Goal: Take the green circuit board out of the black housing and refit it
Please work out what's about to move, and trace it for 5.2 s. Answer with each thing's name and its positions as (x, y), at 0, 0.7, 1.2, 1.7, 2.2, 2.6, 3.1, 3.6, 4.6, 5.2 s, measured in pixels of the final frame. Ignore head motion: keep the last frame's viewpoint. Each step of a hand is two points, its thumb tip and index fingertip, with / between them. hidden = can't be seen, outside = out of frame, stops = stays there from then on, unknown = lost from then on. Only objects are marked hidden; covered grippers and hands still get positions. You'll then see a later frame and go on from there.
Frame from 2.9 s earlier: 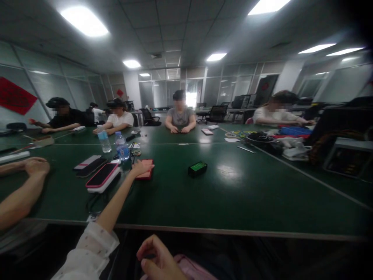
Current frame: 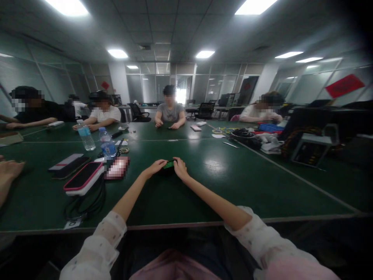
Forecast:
black plastic housing: (168, 166) (166, 165) (167, 165) (168, 162) (162, 162) (165, 164) (166, 163) stops
left hand: (167, 162)/(169, 162) (162, 161)/(165, 161) (169, 169)/(167, 161) (167, 160)/(166, 158) (154, 157)/(165, 160) (157, 154)/(170, 158) (164, 155)/(168, 159) (167, 163)/(165, 158) (166, 165)/(166, 159) (165, 160)/(165, 160)
right hand: (175, 162)/(174, 159) (168, 165)/(171, 161) (167, 172)/(171, 161) (166, 169)/(171, 154) (161, 171)/(167, 158) (164, 166)/(166, 161) (167, 166)/(168, 159) (167, 167)/(168, 159) (168, 165)/(169, 159) (169, 164)/(170, 159)

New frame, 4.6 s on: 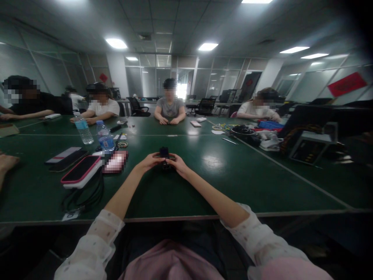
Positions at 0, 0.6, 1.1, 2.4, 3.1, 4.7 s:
black plastic housing: (164, 158) (166, 157) (165, 157) (164, 157) (161, 159) (177, 146)
left hand: (165, 159)/(164, 153) (164, 154)/(164, 154) (165, 157)/(164, 153) (167, 156)/(163, 153) (157, 152)/(159, 156) (155, 152)/(160, 155)
right hand: (167, 160)/(167, 154) (167, 158)/(168, 154) (167, 159)/(168, 154) (167, 159)/(167, 155) (166, 159)/(166, 156) (177, 152)/(181, 144)

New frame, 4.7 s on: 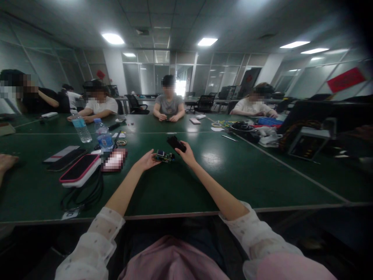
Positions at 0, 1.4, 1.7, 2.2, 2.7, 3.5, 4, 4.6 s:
black plastic housing: (177, 144) (179, 150) (179, 150) (167, 151) (164, 156) (167, 154) (168, 152) (179, 147)
left hand: (154, 150)/(160, 153) (162, 162)/(158, 155) (160, 162)/(157, 156) stops
right hand: (177, 149)/(180, 142) (181, 154)/(185, 146) (181, 154)/(185, 147) (170, 154)/(173, 146) (168, 161)/(168, 151) (170, 160)/(172, 148) (171, 157)/(173, 150) (181, 152)/(186, 146)

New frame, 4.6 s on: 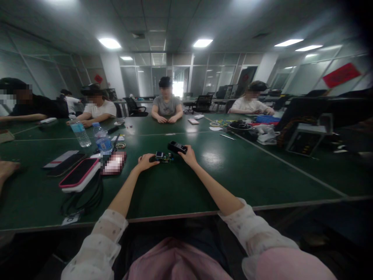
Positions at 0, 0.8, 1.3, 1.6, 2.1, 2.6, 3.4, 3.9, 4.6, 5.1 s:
black plastic housing: (178, 148) (177, 151) (178, 150) (178, 150) (178, 148) (167, 151) (163, 156) (165, 156) (171, 145) (178, 149)
right hand: (180, 153)/(184, 146) (179, 155)/(182, 147) (180, 155)/(182, 148) (180, 154)/(183, 148) (180, 152)/(184, 145) (171, 154)/(172, 145) (171, 151)/(182, 136) (168, 160)/(170, 144) (174, 150)/(177, 143) (180, 153)/(184, 147)

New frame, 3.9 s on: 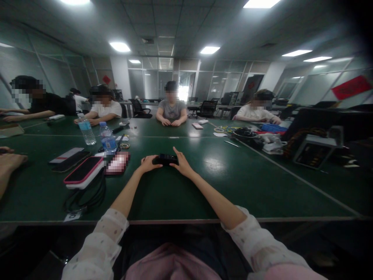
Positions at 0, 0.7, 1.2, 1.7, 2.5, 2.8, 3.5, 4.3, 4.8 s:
black plastic housing: (168, 159) (175, 148) (181, 153) (181, 154) (169, 156) (168, 156) (170, 157) (175, 149) (180, 154)
right hand: (171, 163)/(174, 147) (177, 154)/(181, 147) (184, 157)/(187, 151) (183, 158)/(187, 151) (173, 160)/(174, 150) (172, 161)/(173, 152) (173, 162)/(174, 154) (177, 155)/(180, 148) (183, 159)/(186, 152)

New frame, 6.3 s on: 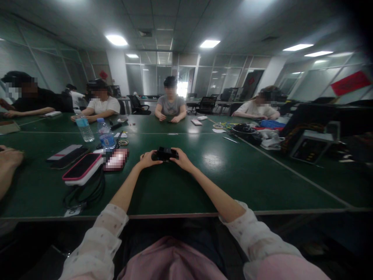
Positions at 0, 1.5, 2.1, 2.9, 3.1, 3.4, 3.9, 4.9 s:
black plastic housing: (168, 154) (167, 154) (168, 156) (168, 155) (169, 155) (170, 151) (184, 142) (181, 150)
right hand: (172, 158)/(171, 149) (171, 160)/(171, 149) (171, 162)/(170, 151) (172, 160)/(171, 151) (172, 159)/(172, 150) (173, 157)/(174, 147) (185, 147)/(190, 141) (182, 153)/(187, 146)

